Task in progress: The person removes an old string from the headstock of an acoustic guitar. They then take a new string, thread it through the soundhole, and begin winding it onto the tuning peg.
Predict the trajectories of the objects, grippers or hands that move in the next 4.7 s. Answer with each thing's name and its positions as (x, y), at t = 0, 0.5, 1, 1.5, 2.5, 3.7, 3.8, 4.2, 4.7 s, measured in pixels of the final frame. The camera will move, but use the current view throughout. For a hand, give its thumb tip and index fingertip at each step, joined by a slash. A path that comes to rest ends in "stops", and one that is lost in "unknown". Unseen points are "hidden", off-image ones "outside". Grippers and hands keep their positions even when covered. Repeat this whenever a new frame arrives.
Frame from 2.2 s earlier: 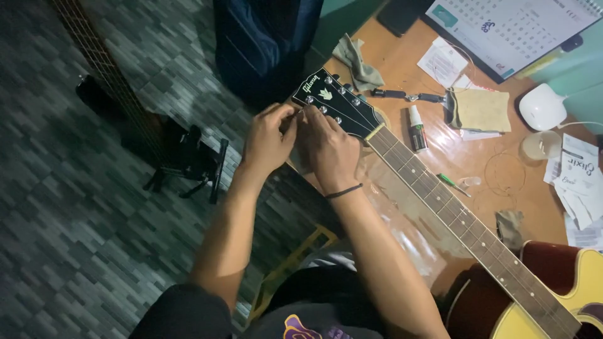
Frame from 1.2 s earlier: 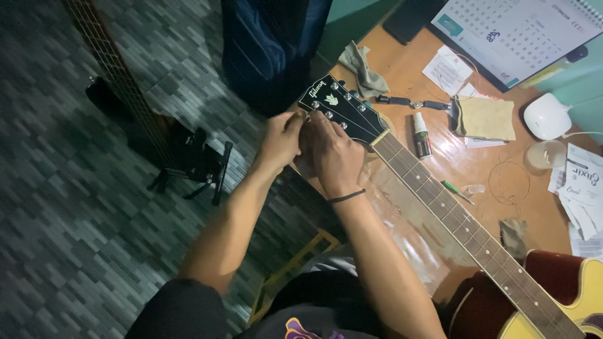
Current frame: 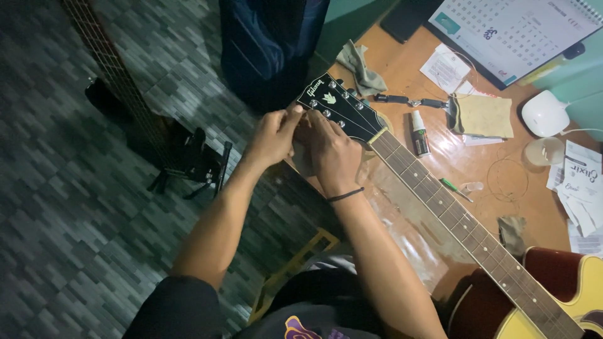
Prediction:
left hand: (298, 106)/(301, 131) (299, 126)/(301, 119) (302, 125)/(306, 122) (300, 114)/(309, 122) (295, 130)/(301, 112) (298, 129)/(299, 111) (294, 134)/(300, 107) (300, 111)/(309, 115) (299, 123)/(308, 110)

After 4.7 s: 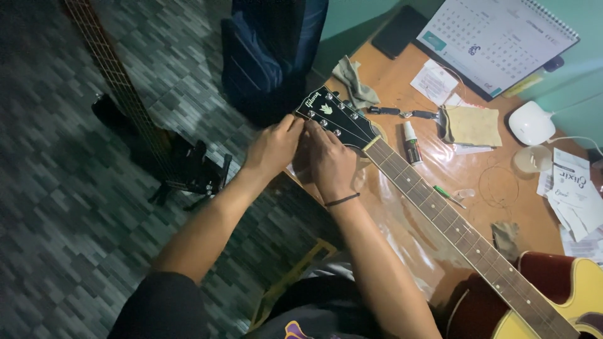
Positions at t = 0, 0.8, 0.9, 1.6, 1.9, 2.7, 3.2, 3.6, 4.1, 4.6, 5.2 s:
left hand: (296, 133)/(305, 122) (303, 126)/(307, 136) (298, 123)/(306, 135) (299, 120)/(305, 140) (293, 134)/(301, 122) (300, 121)/(305, 136) (291, 137)/(300, 120) (299, 123)/(304, 137) (294, 130)/(297, 124) (296, 133)/(299, 123) (302, 124)/(302, 140)

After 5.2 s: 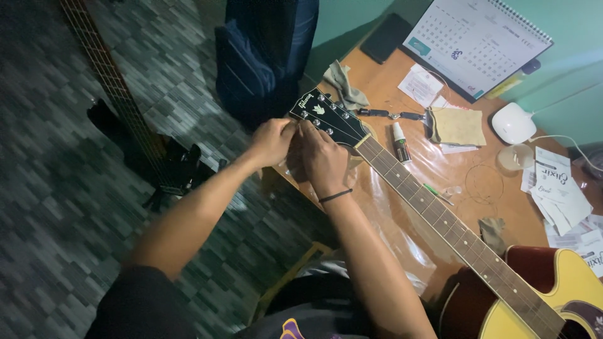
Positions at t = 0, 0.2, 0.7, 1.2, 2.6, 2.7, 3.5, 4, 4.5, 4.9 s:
left hand: (296, 124)/(297, 140) (291, 127)/(296, 129) (290, 143)/(292, 127) (296, 131)/(295, 129) (305, 116)/(295, 123) (306, 117)/(294, 122) (303, 106)/(296, 112) (313, 105)/(308, 109) (301, 112)/(295, 113) (287, 107)/(284, 108)
right hand: (304, 134)/(303, 123) (305, 135)/(303, 121) (305, 134)/(303, 121) (306, 134)/(304, 121) (304, 141)/(300, 127) (304, 143)/(303, 125) (301, 148)/(302, 134) (298, 146)/(303, 137) stops

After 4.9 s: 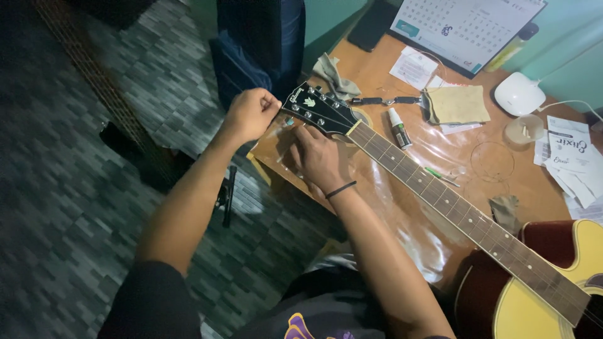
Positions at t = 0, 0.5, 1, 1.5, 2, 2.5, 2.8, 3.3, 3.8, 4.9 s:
coiled guitar string: (492, 162) (492, 162) (492, 162) (492, 162) (492, 162) (492, 162) (492, 162) (510, 169) hidden (534, 174)
left hand: (278, 106)/(275, 107) (279, 130)/(271, 128) (368, 173)/(370, 137) (371, 186)/(384, 154) (347, 164)/(342, 122) (354, 177)/(360, 139) (412, 178)/(405, 168) (472, 174)/(480, 166) (599, 133)/(587, 136) (554, 131)/(560, 115)
right hand: (292, 145)/(296, 137) (303, 171)/(311, 168) (407, 203)/(410, 178) (421, 212)/(426, 190) (462, 237)/(465, 229) (486, 302)/(490, 256) (509, 317)/(514, 292) outside outside (524, 174)/(533, 191)

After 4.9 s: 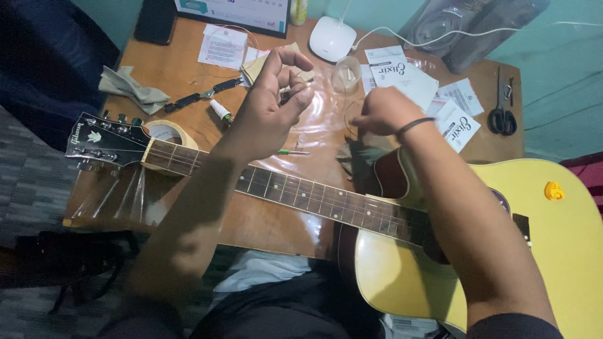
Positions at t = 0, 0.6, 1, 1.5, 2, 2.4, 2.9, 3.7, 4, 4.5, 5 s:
coiled guitar string: (361, 118) (348, 118) (336, 110) (326, 108) (311, 112) (355, 218) (406, 263) (416, 264) (412, 266) (422, 284) (421, 305)
left hand: (311, 91)/(310, 72) (276, 103)/(273, 89) (262, 100)/(261, 88) (260, 106)/(272, 101) (268, 112)/(270, 127) (335, 168)/(334, 179) (365, 206)/(373, 226) (382, 244)/(388, 260) (395, 267)/(382, 273) (365, 244)/(370, 276) (392, 289)/(395, 323)
right hand: (354, 121)/(368, 133) (335, 127)/(340, 123) (341, 108)/(346, 102) (361, 92)/(355, 73) (348, 93)/(351, 74) (391, 248)/(381, 236) (432, 298)/(445, 287) (456, 280)/(464, 267) (453, 279)/(451, 263) (493, 311)/(496, 302) (429, 315)/(437, 311)

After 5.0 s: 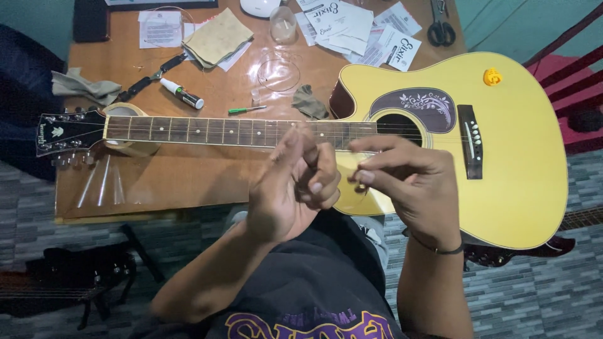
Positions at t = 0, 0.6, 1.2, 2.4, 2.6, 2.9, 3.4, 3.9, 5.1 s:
coiled guitar string: (337, 158) (344, 160) (319, 137) (343, 130) (342, 139) (338, 145) (350, 142) (339, 141) (345, 140)
left hand: (296, 138)/(310, 168) (317, 166)/(332, 188) (260, 122)/(281, 136) (310, 162)/(314, 140) (310, 165)/(300, 158) (311, 167)/(291, 162) (307, 168)/(307, 160) (309, 178)/(305, 156) (307, 173)/(312, 152)
right hand: (358, 176)/(361, 168) (370, 166)/(383, 154) (378, 153)/(376, 141) (372, 165)/(387, 155) (378, 171)/(388, 158) (373, 179)/(380, 168) (391, 166)/(403, 155) (380, 163)/(392, 150) (364, 157)/(383, 155)

